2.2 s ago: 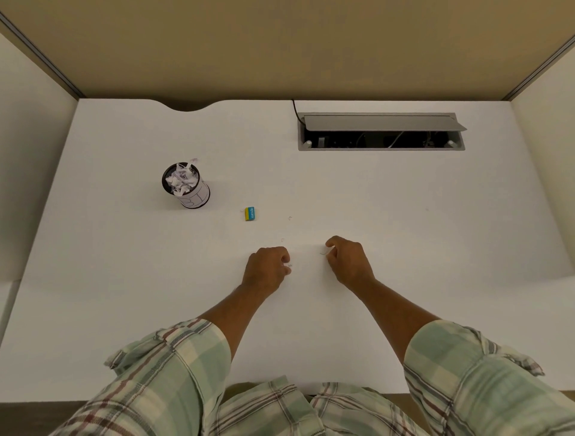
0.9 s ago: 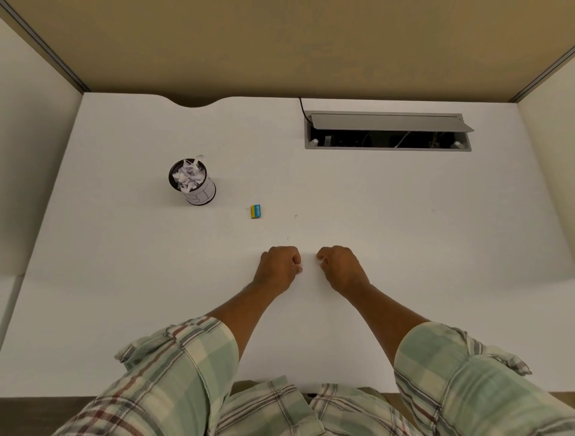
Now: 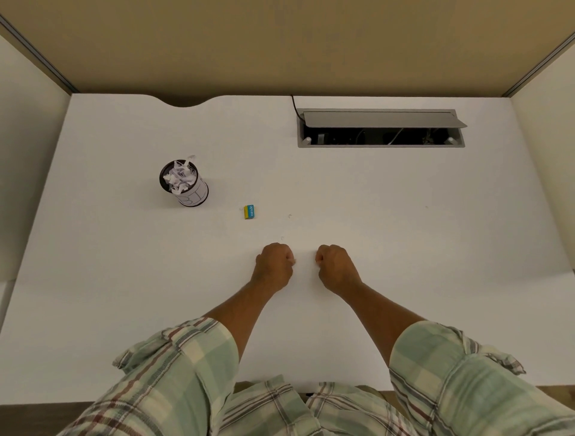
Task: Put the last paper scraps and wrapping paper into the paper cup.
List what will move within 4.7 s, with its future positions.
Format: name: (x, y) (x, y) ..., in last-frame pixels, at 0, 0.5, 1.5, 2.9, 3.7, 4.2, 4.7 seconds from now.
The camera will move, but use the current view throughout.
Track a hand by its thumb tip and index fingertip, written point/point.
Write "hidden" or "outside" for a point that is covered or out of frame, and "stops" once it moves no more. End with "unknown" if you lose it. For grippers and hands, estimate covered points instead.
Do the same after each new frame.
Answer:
small white paper scrap: (263, 245) (220, 218) (164, 168) hidden hidden hidden hidden
small white paper scrap: (286, 238) (266, 224) (177, 166) hidden hidden hidden hidden
crumpled white paper scrap: (191, 157) (191, 157) (191, 157) (187, 158) (238, 179) (238, 211) (241, 210)
left hand: (286, 259)/(287, 260) (218, 215)/(220, 219) (163, 171)/(158, 172) (185, 160)/(184, 159) (242, 183)/(239, 177) (240, 213)/(239, 207) (236, 207)/(238, 211)
right hand: (332, 265)/(321, 264) (274, 221)/(265, 221) (190, 167)/(180, 168) (284, 206)/(285, 202) (291, 224)/(291, 220) (291, 222)/(290, 222) (298, 229)/(295, 232)

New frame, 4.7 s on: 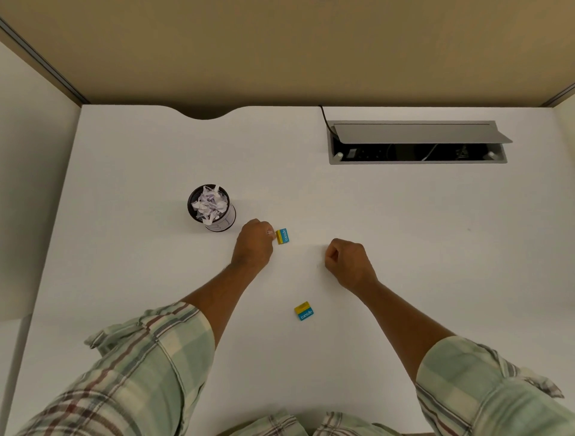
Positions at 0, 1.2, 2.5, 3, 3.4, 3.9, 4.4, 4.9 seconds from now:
yellow and blue wrapper: (282, 236) (282, 236) (282, 236) (282, 236) (282, 236) (281, 234) (304, 246) (317, 260)
crumpled white paper scrap: (271, 235) (242, 262) (199, 207) (197, 194) hidden hidden hidden hidden
tiny paper scrap: hidden (318, 260) (228, 194) (224, 188) hidden hidden hidden hidden
left hand: (267, 233)/(269, 236) (246, 261)/(252, 264) (192, 207)/(200, 205) (197, 191)/(194, 190) (190, 193)/(191, 190) (209, 229)/(211, 225) (301, 311)/(294, 296) (305, 312)/(300, 310)
right hand: (335, 257)/(333, 262) (323, 263)/(317, 268) (230, 197)/(223, 202) (228, 192)/(219, 195) (263, 198)/(255, 200) (282, 240)/(280, 228) (302, 250)/(306, 244) (320, 260)/(318, 255)

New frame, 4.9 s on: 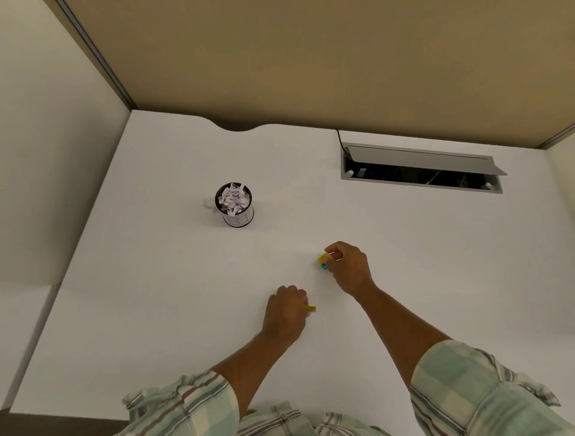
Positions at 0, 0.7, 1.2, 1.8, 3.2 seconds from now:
yellow and blue wrapper: (324, 261) (238, 190) hidden hidden hidden
yellow and blue wrapper: (311, 308) (221, 189) (225, 197) (230, 206) (240, 206)
white paper strip: (209, 206) hidden hidden hidden (233, 206)
left hand: (309, 306)/(305, 304) (215, 191)/(217, 189) (223, 202)/(223, 204) (221, 201)/(222, 198) (230, 206)/(233, 204)
right hand: (327, 259)/(325, 255) (248, 190)/(244, 190) (252, 204)/(244, 205) (253, 202)/(247, 209) (291, 239)/(292, 233)

